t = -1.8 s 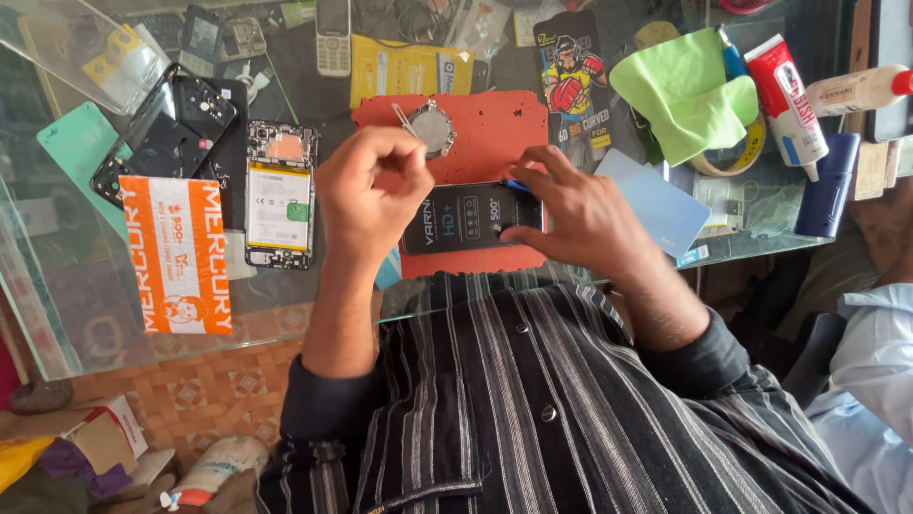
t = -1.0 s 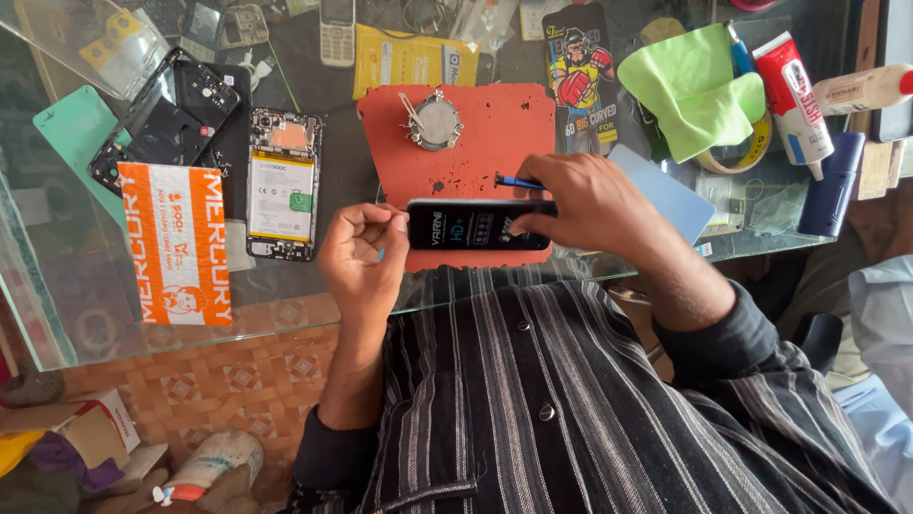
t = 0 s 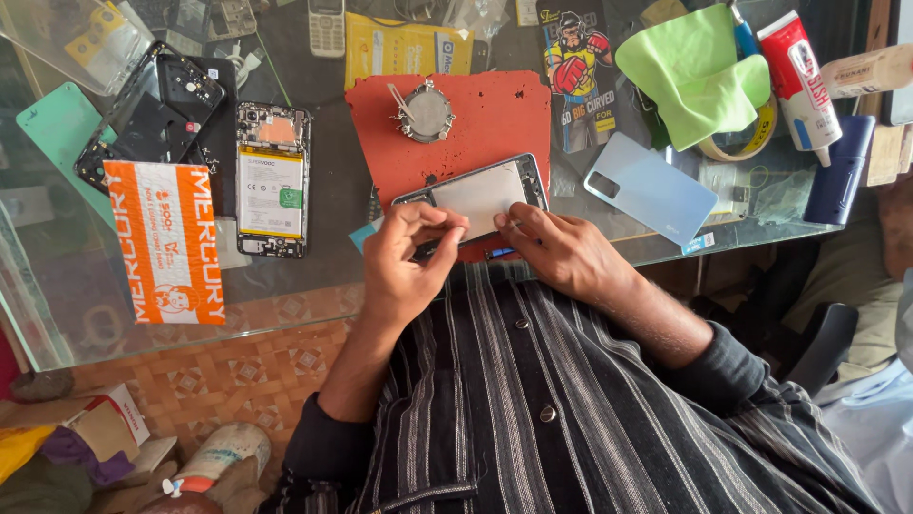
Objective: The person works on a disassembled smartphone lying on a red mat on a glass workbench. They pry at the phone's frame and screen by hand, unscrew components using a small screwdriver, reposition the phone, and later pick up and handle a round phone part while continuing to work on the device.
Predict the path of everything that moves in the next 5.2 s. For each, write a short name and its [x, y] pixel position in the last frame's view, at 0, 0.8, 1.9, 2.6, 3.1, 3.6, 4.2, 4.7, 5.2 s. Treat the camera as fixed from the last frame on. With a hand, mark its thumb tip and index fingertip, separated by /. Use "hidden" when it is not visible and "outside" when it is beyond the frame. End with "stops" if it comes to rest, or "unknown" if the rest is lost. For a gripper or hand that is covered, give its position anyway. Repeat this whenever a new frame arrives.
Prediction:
smartphone with open back and silver panel: [469, 200] [469, 200] [469, 200] [469, 206] [467, 205] [468, 203] [481, 205] [480, 195] [562, 204]
small blue screwdriver: [502, 253] [591, 232] [570, 220] [568, 216] [573, 215] [577, 214] [582, 206] [637, 170] [631, 186]
left hand: [456, 231]/[438, 216] [520, 228]/[480, 206] [507, 222]/[521, 201] [527, 230]/[521, 200] [526, 226]/[521, 199] [528, 226]/[521, 199] [523, 225]/[526, 193] [513, 208]/[525, 171] [568, 184]/[532, 185]
right hand: [527, 250]/[499, 219] [563, 229]/[643, 242] [566, 226]/[601, 225] [542, 221]/[596, 214] [549, 223]/[600, 218] [552, 218]/[602, 221] [555, 214]/[616, 201] [618, 191]/[671, 147] [624, 153]/[582, 148]

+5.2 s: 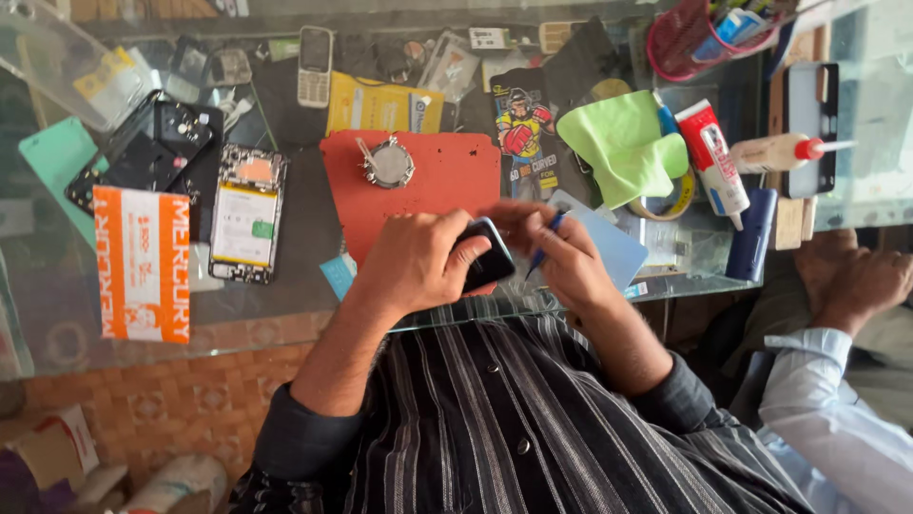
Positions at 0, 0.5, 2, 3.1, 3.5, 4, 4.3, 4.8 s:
smartphone with open back and silver panel: [464, 260] [420, 255] [408, 222] stops
small blue screwdriver: [544, 246] [559, 196] [485, 213] [475, 221] [475, 218] [479, 218] [477, 228] [422, 286]
left hand: [484, 241]/[455, 239] [466, 233]/[450, 232] [379, 160]/[369, 168] [372, 174]/[360, 174] [385, 155]/[378, 165] [332, 164]/[316, 161] [328, 251]/[289, 231] [365, 283]/[319, 263]
right hand: [535, 217]/[504, 210] [533, 181]/[510, 170] [467, 219]/[484, 203] [462, 224]/[477, 202] [462, 224]/[479, 201] [469, 222]/[482, 199] [459, 230]/[461, 222] [412, 293]/[426, 275]

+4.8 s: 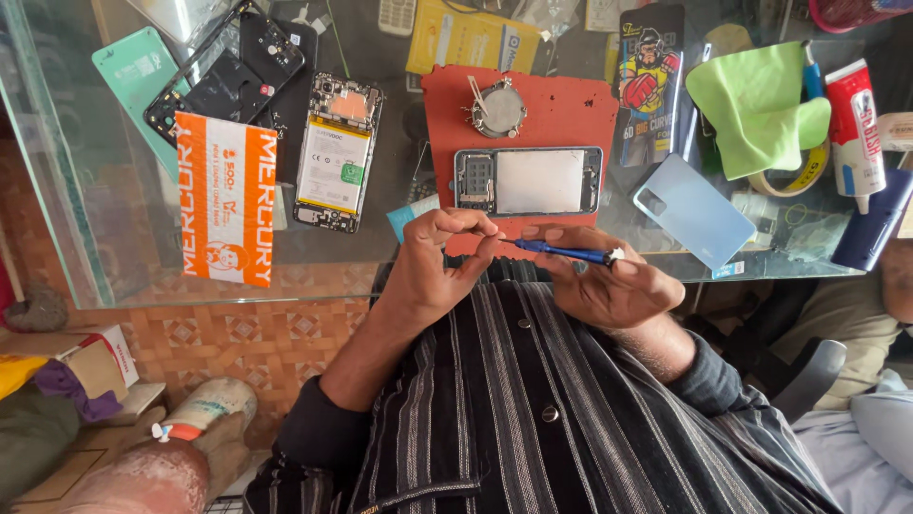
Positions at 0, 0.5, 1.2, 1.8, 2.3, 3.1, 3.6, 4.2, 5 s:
small blue screwdriver: [561, 251] [543, 252] [518, 153] [507, 154] [494, 155] [498, 154] [505, 161] [507, 159] [516, 163]
left hand: [495, 242]/[459, 219] [493, 233]/[468, 220] [459, 180]/[466, 120] [441, 192]/[422, 156] [467, 216]/[435, 160] [469, 213]/[435, 163] [466, 217]/[435, 164] [439, 134]/[440, 111] [466, 99]/[464, 101]
right hand: [541, 256]/[575, 241] [527, 248]/[559, 253] [519, 158]/[539, 151] [494, 156]/[525, 135] [496, 166]/[510, 152] [492, 169]/[524, 149] [491, 168]/[528, 157] [491, 162]/[531, 152] [503, 166]/[540, 160]

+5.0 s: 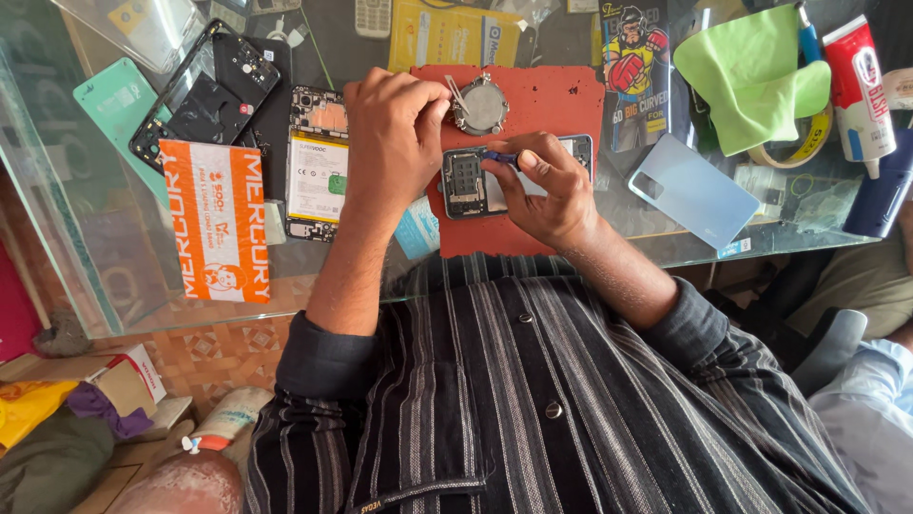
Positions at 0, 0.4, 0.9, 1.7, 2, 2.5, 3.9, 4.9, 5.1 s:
small blue screwdriver: [504, 158] [542, 151] [617, 122] [571, 101] [562, 101] [550, 120] [582, 66] [527, 161] [555, 117]
round metal speaker magnet: [481, 107] [481, 107] [482, 108] [490, 96] [489, 94] [471, 89] [475, 97] [473, 107] [487, 119]
left hand: [448, 97]/[445, 99] [456, 95]/[446, 74] [483, 134]/[483, 66] [462, 109]/[485, 44] [457, 104]/[492, 57] [443, 103]/[465, 75] [442, 101]/[468, 53] [452, 142]/[457, 52] [479, 161]/[465, 44]
right hand: [492, 162]/[525, 154] [531, 154]/[587, 148] [607, 129]/[692, 85] [551, 109]/[556, 95] [544, 113]/[546, 106] [517, 126]/[533, 111] [556, 75]/[553, 77] [504, 144]/[504, 127] [526, 122]/[521, 118]

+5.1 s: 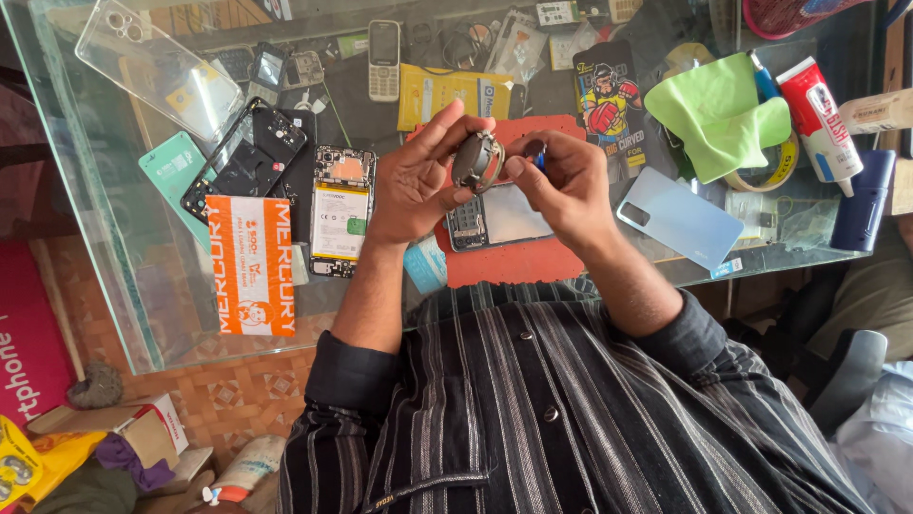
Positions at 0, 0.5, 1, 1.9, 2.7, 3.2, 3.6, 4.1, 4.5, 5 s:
small blue screwdriver: [538, 157] [545, 139] [552, 138] [555, 146] [562, 131] [556, 131] [538, 147] [541, 152] [540, 147] [538, 141]
round metal speaker magnet: [478, 161] [497, 155] [508, 156] [495, 159] [525, 147] [517, 131] [497, 143] [492, 137] [490, 136] [482, 40]
left hand: [473, 197]/[455, 103] [502, 203]/[452, 102] [493, 182]/[473, 121] [448, 127]/[451, 118] [476, 168]/[481, 148] [479, 152]/[482, 142] [469, 147]/[468, 155] [477, 143]/[467, 158] [470, 137]/[467, 155] [459, 138]/[473, 143]
right hand: [513, 162]/[509, 159] [527, 148]/[515, 155] [531, 150]/[512, 138] [526, 151]/[519, 151] [540, 144]/[530, 132] [537, 145]/[528, 142] [510, 150]/[501, 151] [511, 159]/[506, 163] [513, 154]/[504, 156] [507, 146]/[503, 141]

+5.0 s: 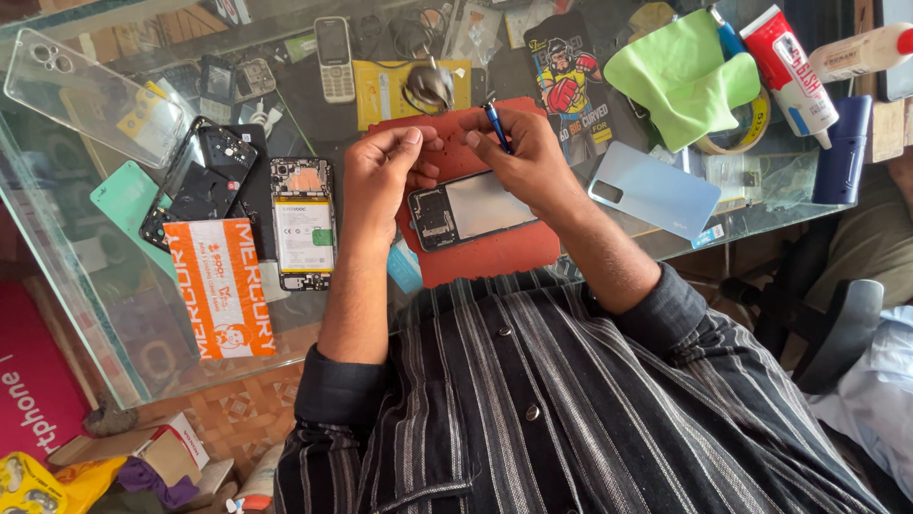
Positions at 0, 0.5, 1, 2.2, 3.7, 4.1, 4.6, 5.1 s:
small blue screwdriver: [498, 126] [542, 95] [589, 118] [608, 111] [507, 85] [505, 90] [517, 80] [525, 78]
round metal speaker magnet: [428, 89] [428, 89] [428, 89] [428, 89] [450, 77] [461, 85] [468, 84] [469, 85]
left hand: [415, 132]/[431, 135] [405, 104]/[390, 91] [424, 127]/[409, 86] [429, 144]/[415, 122] [472, 92]/[428, 62] [476, 103]/[440, 82] [488, 103]/[447, 81] [482, 101]/[451, 80]
right hand: [465, 134]/[462, 129] [508, 100]/[513, 88] [555, 118]/[553, 108] [574, 113]/[574, 101] [462, 88]/[472, 79] [464, 87]/[504, 106] [478, 94]/[484, 102] [474, 95]/[484, 93]

